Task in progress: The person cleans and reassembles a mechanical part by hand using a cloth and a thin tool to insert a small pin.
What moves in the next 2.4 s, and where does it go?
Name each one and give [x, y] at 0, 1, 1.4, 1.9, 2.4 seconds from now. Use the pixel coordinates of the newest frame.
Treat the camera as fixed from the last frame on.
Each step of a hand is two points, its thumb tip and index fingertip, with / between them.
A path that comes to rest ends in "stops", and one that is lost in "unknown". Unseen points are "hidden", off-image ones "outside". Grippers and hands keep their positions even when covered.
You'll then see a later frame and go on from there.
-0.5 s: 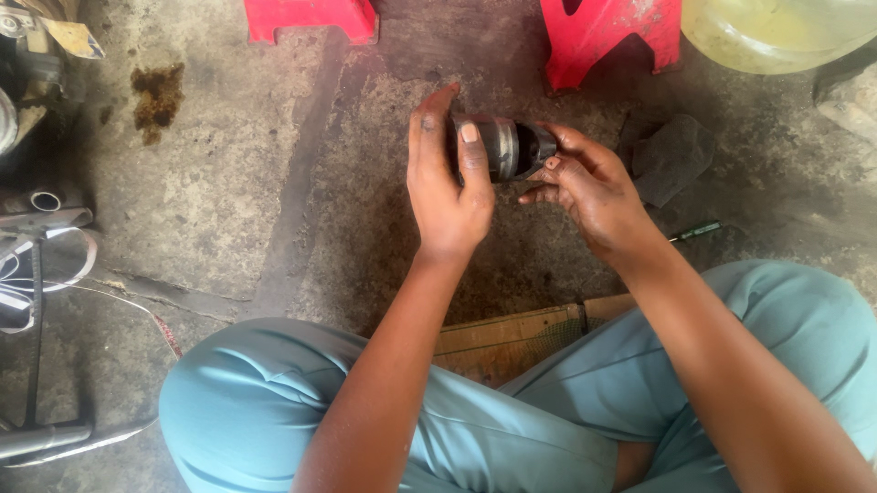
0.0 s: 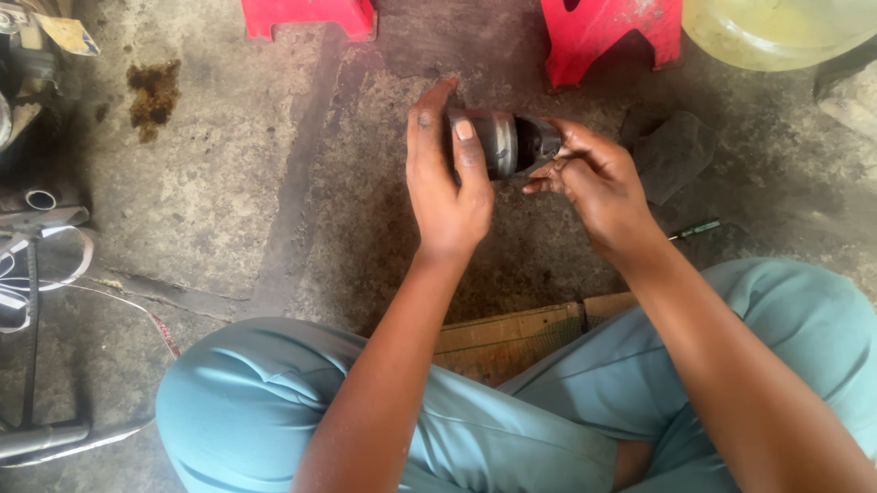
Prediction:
left hand: [463, 123]/[450, 81] [471, 125]/[456, 86] [480, 128]/[463, 86] stops

